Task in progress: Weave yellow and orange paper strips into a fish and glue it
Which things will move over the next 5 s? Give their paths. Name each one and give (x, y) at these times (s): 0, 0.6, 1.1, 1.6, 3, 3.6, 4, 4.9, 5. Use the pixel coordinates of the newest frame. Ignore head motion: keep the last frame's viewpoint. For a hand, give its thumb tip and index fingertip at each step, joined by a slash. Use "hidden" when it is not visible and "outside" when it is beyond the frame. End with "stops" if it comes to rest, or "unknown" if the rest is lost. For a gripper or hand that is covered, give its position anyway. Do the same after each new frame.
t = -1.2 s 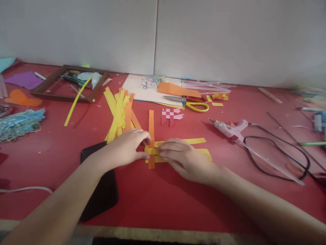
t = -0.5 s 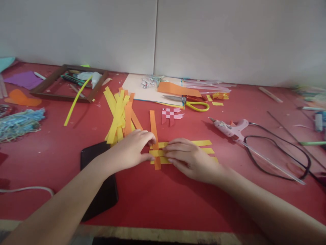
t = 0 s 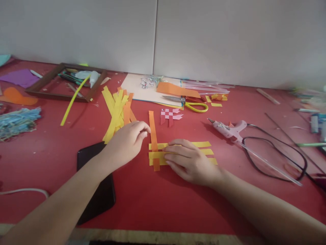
orange paper strip: (154, 139) (154, 139) (154, 139) (154, 139) (153, 139) (154, 139) (155, 137) (172, 123) (173, 125)
yellow paper strip: (192, 144) (192, 144) (192, 144) (192, 144) (192, 144) (192, 144) (192, 144) (180, 144) (180, 145)
left hand: (145, 132)/(147, 135) (142, 122)/(144, 121) (141, 122)/(132, 135) (143, 127)/(148, 118) (153, 154)/(143, 153) (153, 154)/(147, 149) (153, 154)/(148, 148) (154, 146)/(149, 145) (154, 145)/(149, 146)
right hand: (170, 160)/(163, 159) (170, 163)/(164, 161) (170, 162)/(165, 161) (171, 162)/(164, 162) (154, 140)/(158, 143) (160, 137)/(146, 140) (157, 132)/(158, 138) (175, 120)/(170, 125) (174, 122)/(168, 127)

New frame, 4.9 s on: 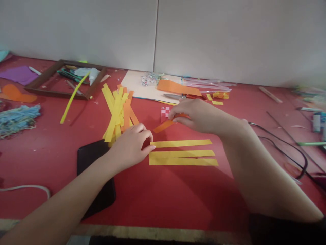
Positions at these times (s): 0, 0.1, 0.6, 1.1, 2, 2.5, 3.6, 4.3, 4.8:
orange paper strip: (172, 122) (173, 123) (166, 130) (164, 130) (165, 130) (164, 136) (166, 132) (163, 139) (164, 140)
yellow paper strip: (180, 143) (181, 143) (179, 139) (172, 138) (176, 138) (170, 144) (171, 141) (165, 147) (163, 150)
left hand: (154, 145)/(149, 143) (154, 143)/(149, 144) (157, 142)/(150, 144) (156, 141)/(150, 143) (156, 146)/(149, 138) (155, 163)/(148, 149) (152, 155)/(146, 148) (156, 159)/(146, 157) (154, 161)/(149, 157)
right hand: (176, 118)/(171, 123) (174, 121)/(168, 125) (166, 127)/(161, 133) (166, 132)/(160, 136) (162, 136)/(159, 137) (163, 140)/(159, 144) (165, 137)/(159, 141) (163, 141)/(158, 148) (162, 145)/(159, 152)

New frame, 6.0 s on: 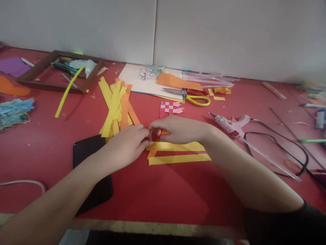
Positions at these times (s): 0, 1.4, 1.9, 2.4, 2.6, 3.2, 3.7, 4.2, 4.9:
orange paper strip: (161, 133) (160, 140) (160, 143) (165, 135) (165, 135) (164, 136) (160, 140) stops
yellow paper strip: (177, 145) (179, 148) (169, 149) (182, 148) stops
yellow paper strip: (179, 148) (181, 152) (168, 153) (194, 154) (194, 154) (194, 154) (189, 154) (183, 153) (183, 153)
yellow paper strip: (182, 159) (182, 159) (182, 159) (158, 164) (157, 162) (203, 161) (197, 161) (176, 161) (176, 161)
pink checkered woven paper fish: (170, 108) (170, 108) (170, 108) (170, 108) (170, 108) (170, 108) (168, 111) (167, 112) (164, 102)
left hand: (149, 140)/(145, 145) (151, 147)/(146, 149) (151, 144)/(147, 146) (151, 151)/(158, 154) (152, 152)/(156, 154) (152, 155)/(154, 154) stops
right hand: (162, 137)/(152, 140) (164, 135)/(151, 137) (161, 136)/(154, 137) (168, 176)/(161, 177) (166, 176)/(160, 175) (164, 175)/(154, 172) (165, 188)/(153, 182) (169, 194)/(155, 191) (167, 105)/(162, 99)

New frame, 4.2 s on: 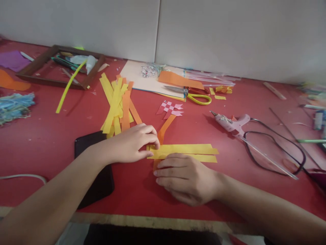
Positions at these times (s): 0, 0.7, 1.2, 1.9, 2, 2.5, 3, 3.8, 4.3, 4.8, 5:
yellow paper strip: (182, 146) (182, 146) (177, 146) (176, 141) (176, 141) (175, 141) (175, 142) (177, 142) (177, 142) (177, 141) (174, 141)
yellow paper strip: (185, 150) (185, 150) (179, 150) (170, 147) (169, 147) (165, 147) (164, 147) (164, 147) (164, 147) (166, 148) (178, 149)
pink checkered woven paper fish: (169, 109) (166, 100) stops
left hand: (152, 152)/(156, 151) (153, 153)/(155, 152) (147, 143)/(149, 144) (149, 137)/(149, 139) (149, 136)/(148, 139) (153, 141)/(149, 143) (150, 142)/(149, 143) (149, 144)/(147, 144) (150, 141)/(149, 139) (152, 142)/(148, 141) (154, 141)/(149, 140)
right hand: (169, 189)/(156, 186) (168, 103)/(164, 97) (167, 132)/(169, 129) (163, 136)/(160, 134) (164, 138)/(161, 135) (167, 137)/(160, 134) (165, 139)/(158, 136) (167, 144)/(167, 144) (167, 144)/(168, 144) (166, 142)/(167, 142) (165, 131)/(161, 133)

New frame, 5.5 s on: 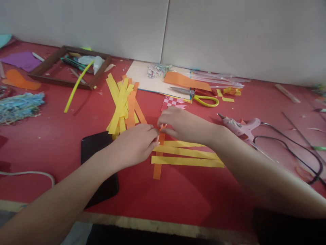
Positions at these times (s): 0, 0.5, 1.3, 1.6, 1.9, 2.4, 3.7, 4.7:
orange paper strip: (161, 141) (161, 143) (161, 143) (161, 142) (160, 143) (160, 145) (179, 124) (172, 126)
right hand: (163, 128)/(162, 131) (167, 136)/(173, 139) (165, 129)/(166, 131) (163, 136)/(160, 138) (162, 135)/(163, 137) (163, 138)/(163, 141) (179, 123)/(176, 125) (175, 125)/(171, 128)

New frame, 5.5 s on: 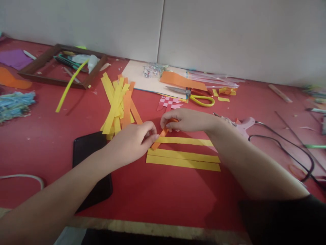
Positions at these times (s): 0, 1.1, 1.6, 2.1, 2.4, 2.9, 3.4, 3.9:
orange paper strip: (166, 129) (166, 134) (166, 136) (164, 137) (164, 138) (159, 137) stops
yellow paper strip: (183, 155) (183, 156) (183, 151) (183, 152) (182, 152) (183, 156) (203, 156) (178, 156)
yellow paper strip: (183, 163) (182, 163) (184, 154) (183, 156) (182, 155) (183, 160) (208, 162) (163, 165)
left hand: (157, 135)/(151, 139) (148, 160)/(141, 160) (151, 159)/(146, 160) (151, 150)/(146, 153) (147, 150)/(147, 152) (146, 149)/(145, 152) (148, 147)/(144, 150) (150, 146)/(146, 149)
right hand: (169, 128)/(165, 131) (171, 129)/(164, 135) (171, 131)/(164, 136) (168, 136)/(160, 137) (165, 135)/(157, 132) (158, 137)/(152, 129) (172, 171)/(164, 169) (177, 176)/(165, 175)

